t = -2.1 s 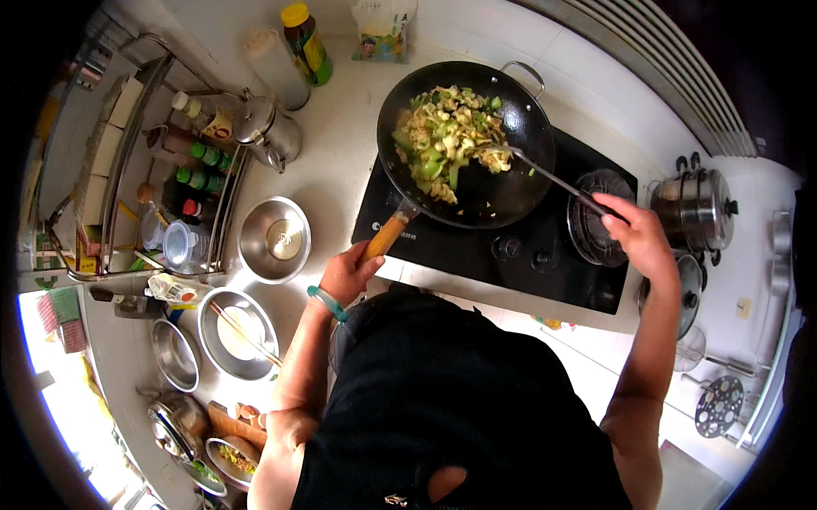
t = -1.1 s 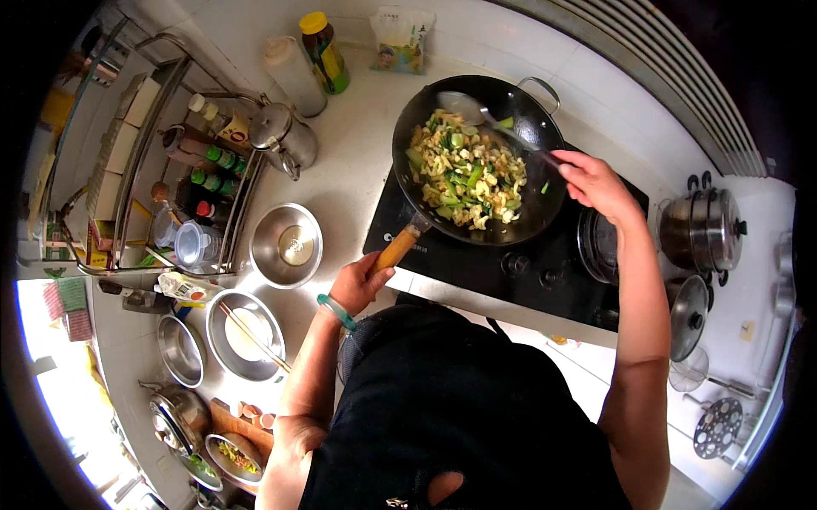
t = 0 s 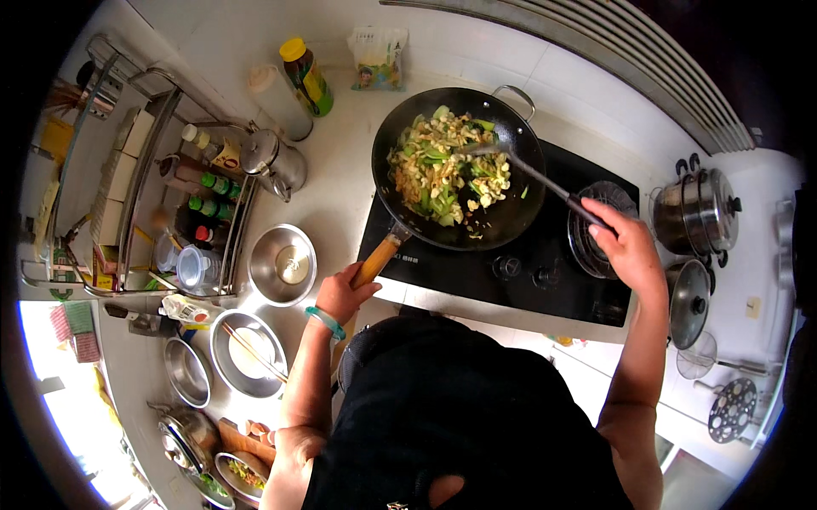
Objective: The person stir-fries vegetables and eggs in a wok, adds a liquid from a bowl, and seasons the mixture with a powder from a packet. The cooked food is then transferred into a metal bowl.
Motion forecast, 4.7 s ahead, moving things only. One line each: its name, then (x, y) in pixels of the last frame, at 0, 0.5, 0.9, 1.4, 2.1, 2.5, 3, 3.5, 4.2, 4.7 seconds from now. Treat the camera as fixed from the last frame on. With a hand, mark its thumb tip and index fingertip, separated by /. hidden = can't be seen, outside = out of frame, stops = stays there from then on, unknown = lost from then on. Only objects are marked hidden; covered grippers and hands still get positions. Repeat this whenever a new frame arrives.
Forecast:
metal spatula with dark handle: (539, 177) (554, 207) (526, 197) (496, 184) (515, 206) (518, 183) (498, 145) (546, 216) (518, 181) (522, 207)
right hand: (588, 227)/(583, 199) (609, 249)/(600, 224) (578, 242)/(571, 216) (549, 227)/(542, 202) (570, 251)/(563, 226) (562, 233)/(560, 208) (540, 177)/(531, 165) (615, 251)/(598, 223) (567, 238)/(562, 210) (569, 255)/(568, 237)

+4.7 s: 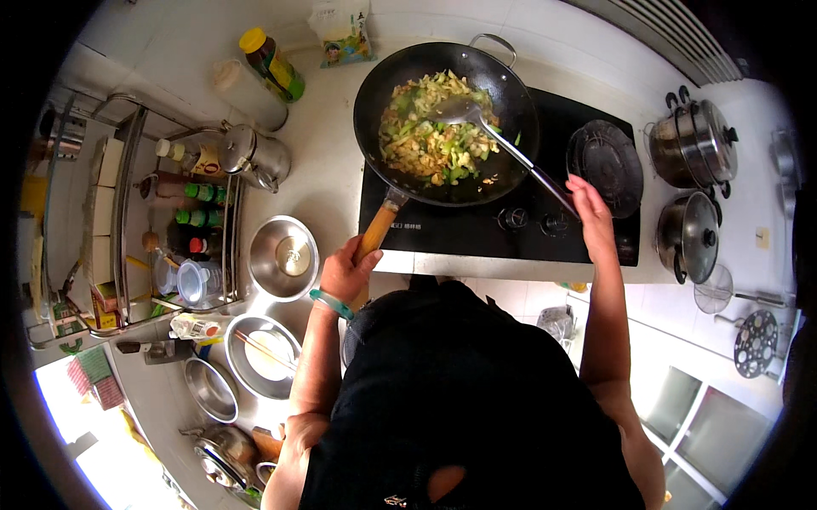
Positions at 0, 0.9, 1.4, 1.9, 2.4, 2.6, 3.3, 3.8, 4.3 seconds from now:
metal spatula with dark handle: (518, 156) (505, 144) (535, 153) (460, 99) (535, 155) (572, 171) (543, 122) (504, 137) (458, 128)
right hand: (574, 198)/(571, 181) (534, 224)/(540, 201) (585, 206)/(578, 172) (522, 124)/(509, 110) (627, 190)/(597, 158) (653, 212)/(629, 176) (585, 143)/(575, 140) (574, 167)/(559, 140) (527, 160)/(507, 135)

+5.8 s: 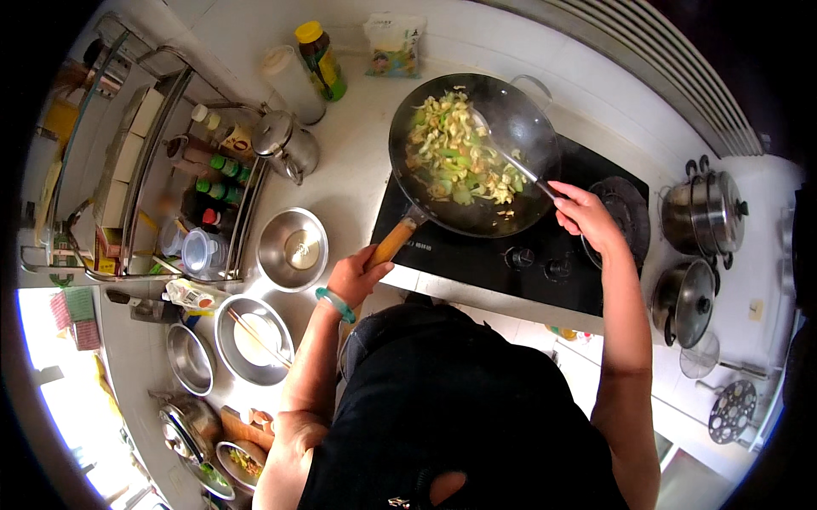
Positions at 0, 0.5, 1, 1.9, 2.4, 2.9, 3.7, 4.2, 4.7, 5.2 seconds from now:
metal spatula with dark handle: (517, 163) (542, 221) (545, 180) stops
small steel bowl: (292, 250) (292, 250) (292, 250) (289, 243) (275, 369) (283, 468) outside outside outside outside
large steel basin: (254, 339) (254, 339) (254, 339) (254, 339) (254, 339) (254, 339) (287, 270) (271, 303) (283, 268) (283, 268)
small white bowl: (258, 338) (258, 338) (258, 338) (258, 338) (258, 338) (258, 338) (284, 269) (269, 303) (282, 266) (282, 266)
pair of wooden chopsticks: (262, 339) (262, 339) (262, 339) (262, 339) (262, 339) (262, 339) (290, 277) (240, 339) (269, 326) (269, 326)
left hand: (392, 266)/(381, 251) (401, 271)/(388, 255) (412, 276)/(394, 260) (305, 275)/(310, 272) (308, 395)/(313, 387) (317, 472)/(314, 463) (331, 504)/(331, 502) outside outside outside
right hand: (559, 204)/(551, 187) (598, 282)/(592, 249) (581, 223)/(578, 193) (591, 220)/(595, 188) (454, 307)/(428, 291) (317, 329)/(316, 296) (306, 246)/(307, 237) (251, 346)/(234, 333) (276, 442)/(259, 437) (277, 457)/(260, 453)

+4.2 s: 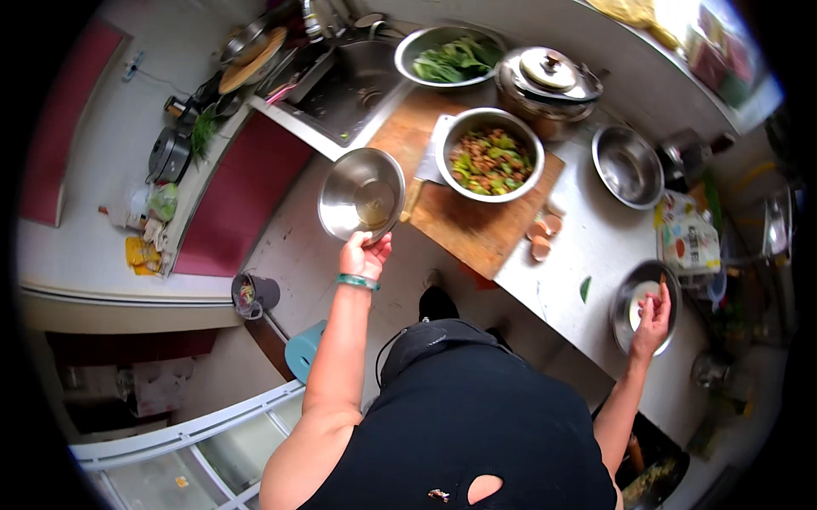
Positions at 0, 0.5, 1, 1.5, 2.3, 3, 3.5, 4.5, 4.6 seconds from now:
small steel bowl: (361, 195) (301, 95) (301, 71) (285, 39) (296, 61) (295, 84) (549, 277) (579, 278) (580, 278)
large steel basin: (645, 307) (658, 318) stops
small white bowl: (646, 306) (658, 318) stops
pair of wooden chopsticks: (663, 300) (677, 362) stops
left hand: (364, 232)/(371, 230) (290, 123)/(277, 107) (287, 94)/(275, 74) (272, 67)/(270, 58) (298, 90)/(302, 91) (286, 109)/(290, 106) (510, 281)/(514, 286) (551, 276)/(541, 287) (550, 301)/(538, 314)
right hand: (649, 300)/(661, 285) (531, 244)/(544, 222) (514, 234)/(525, 211) (517, 240)/(527, 216) (505, 236)/(512, 212) (521, 287)/(538, 268) (606, 342)/(604, 336) (627, 371)/(619, 367) (612, 390)/(609, 385)

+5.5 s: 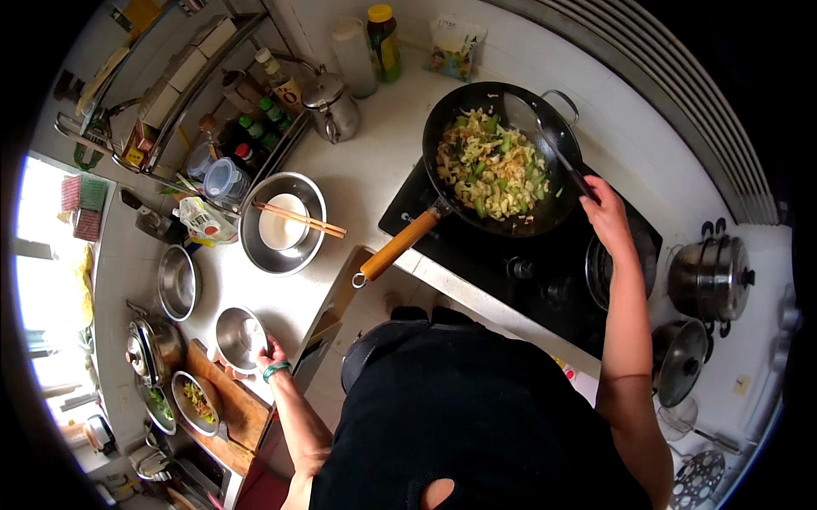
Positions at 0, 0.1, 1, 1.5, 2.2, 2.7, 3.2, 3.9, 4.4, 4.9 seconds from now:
metal spatula with dark handle: (553, 147) (532, 151) (589, 198) (524, 190) (572, 182) (561, 168) (592, 196) (521, 212) (562, 180) (580, 164)
small steel bowl: (241, 339) (236, 334) (345, 166) (353, 150) (447, 131) (479, 147) (405, 117) (381, 118) (440, 124) (470, 132)
left hand: (259, 346)/(258, 335) (257, 345)/(257, 334) (330, 212)/(331, 208) (331, 186)/(328, 173) (415, 152)/(405, 127) (443, 170)/(437, 151) (372, 144)/(367, 124) (352, 147)/(347, 132) (410, 145)/(402, 125) (435, 153)/(431, 135)
right hand: (581, 197)/(583, 180) (562, 197)/(566, 177) (638, 223)/(629, 217) (562, 219)/(554, 210) (621, 254)/(615, 230) (620, 261)/(622, 227) (636, 234)/(634, 217) (559, 250)/(551, 238) (608, 258)/(603, 234) (625, 256)/(631, 226)

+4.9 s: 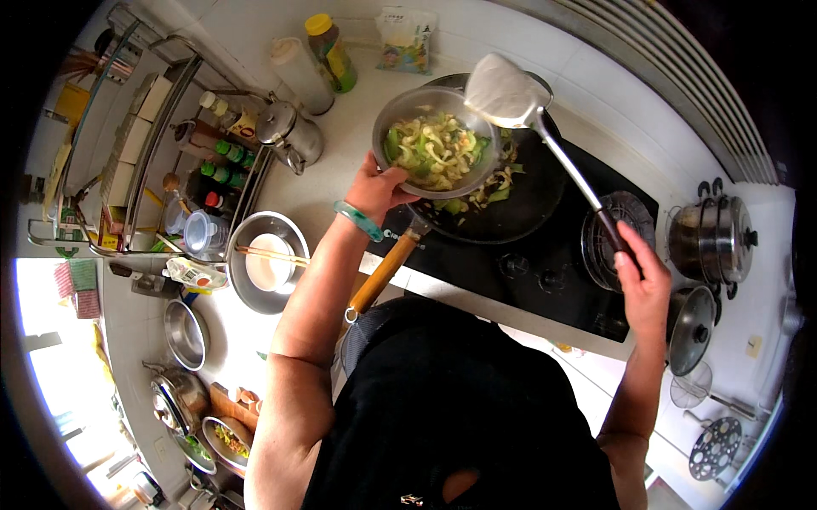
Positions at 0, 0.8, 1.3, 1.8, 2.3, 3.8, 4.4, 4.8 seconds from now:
metal spatula with dark handle: (562, 157) (503, 166) (523, 177) (528, 174) (552, 137) (524, 146) (524, 138) (515, 191)
small steel bowl: (435, 142) (336, 135) (356, 132) (442, 137) (421, 145) (270, 352) (250, 366) (250, 366)
left hand: (403, 170)/(396, 148) (312, 173)/(304, 156) (330, 168)/(322, 148) (407, 167)/(403, 148) (391, 175)/(382, 149) (288, 367)/(281, 361) (337, 345)/(340, 332) (414, 266)/(397, 249)
right hand: (620, 255)/(624, 223) (547, 198)/(539, 188) (572, 232)/(566, 214) (585, 255)/(585, 224) (612, 239)/(615, 211) (577, 184)/(566, 157) (562, 183)/(563, 158) (587, 222)/(567, 195)

